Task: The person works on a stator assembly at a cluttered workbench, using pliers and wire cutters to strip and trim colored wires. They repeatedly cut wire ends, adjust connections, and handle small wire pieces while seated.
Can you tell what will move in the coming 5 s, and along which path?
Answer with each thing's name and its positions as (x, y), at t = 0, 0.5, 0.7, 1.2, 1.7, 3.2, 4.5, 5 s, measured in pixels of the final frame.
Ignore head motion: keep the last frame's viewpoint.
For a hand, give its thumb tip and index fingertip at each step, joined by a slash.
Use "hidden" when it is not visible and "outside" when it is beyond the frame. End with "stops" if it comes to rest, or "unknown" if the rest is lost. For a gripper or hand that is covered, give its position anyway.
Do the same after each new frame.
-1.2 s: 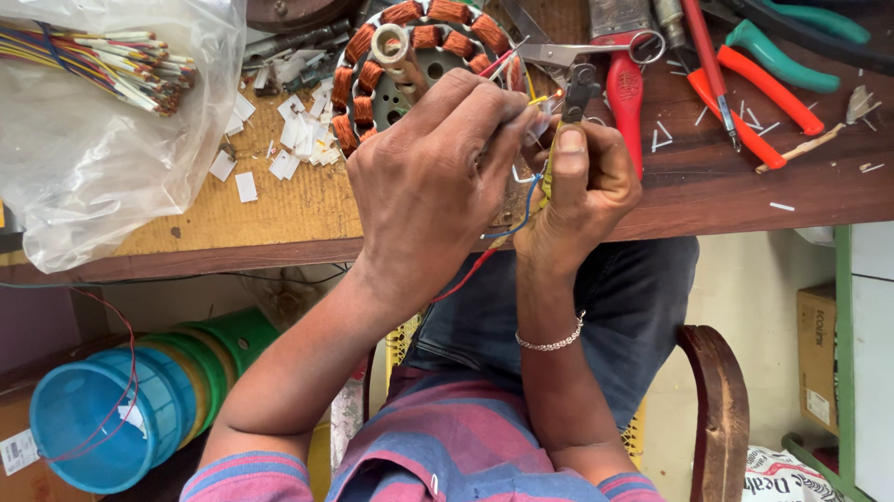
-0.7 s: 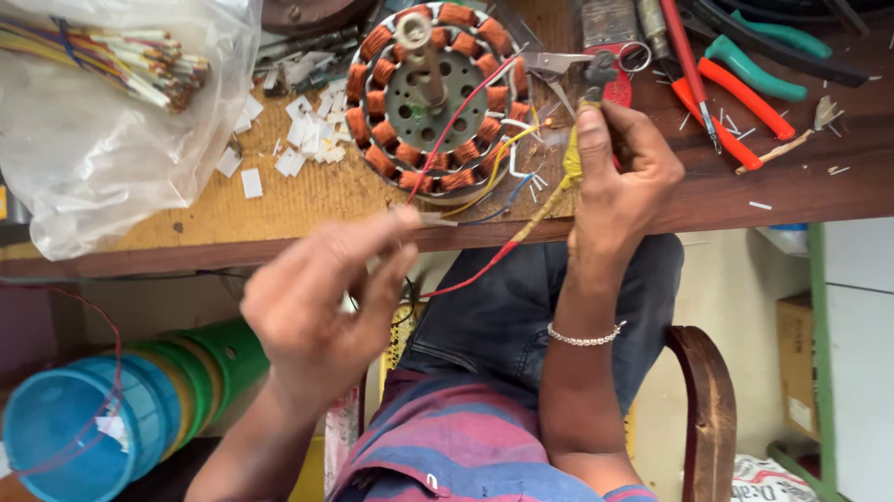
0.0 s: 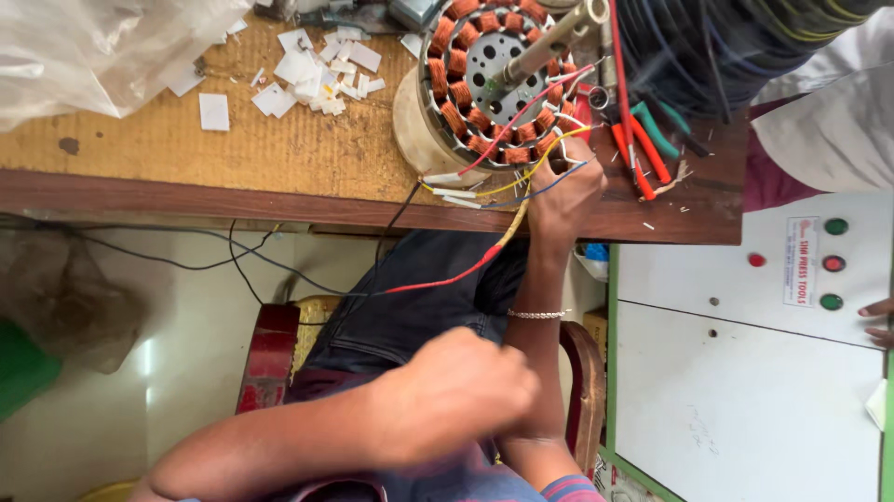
blue stator wire: (545, 187) (549, 174) (534, 166) (518, 150) (570, 106) hidden (633, 94) (674, 65)
red lead with yellow taped end: (503, 241) (510, 228) (503, 218) (488, 192) stops
left hand: (499, 412)/(505, 397) outside/(449, 485) (426, 479)/(442, 448) (347, 424)/(357, 389) (479, 251)/(475, 218) (558, 135)/(577, 104) (566, 108)/(580, 85) (569, 96)/(586, 75)
right hand: (540, 134)/(548, 145) (545, 121)/(557, 122) (537, 114)/(547, 109) (544, 97)/(535, 102) (582, 110)/(603, 92) (564, 111)/(568, 104) (579, 106)/(580, 101) (612, 87)/(595, 80)

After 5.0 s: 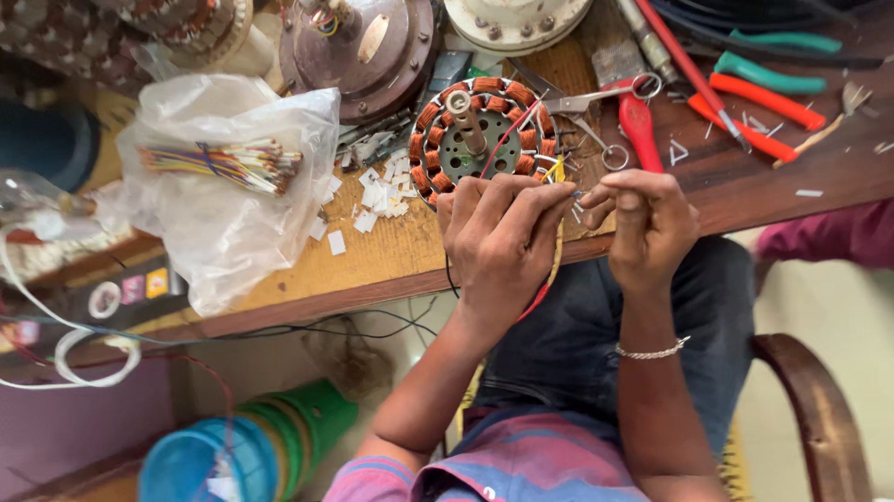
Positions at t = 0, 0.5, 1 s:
blue stator wire: (574, 197) (562, 182) (555, 181)
left hand: (561, 205)/(562, 192) (552, 190)/(547, 179) (550, 188)/(546, 174)

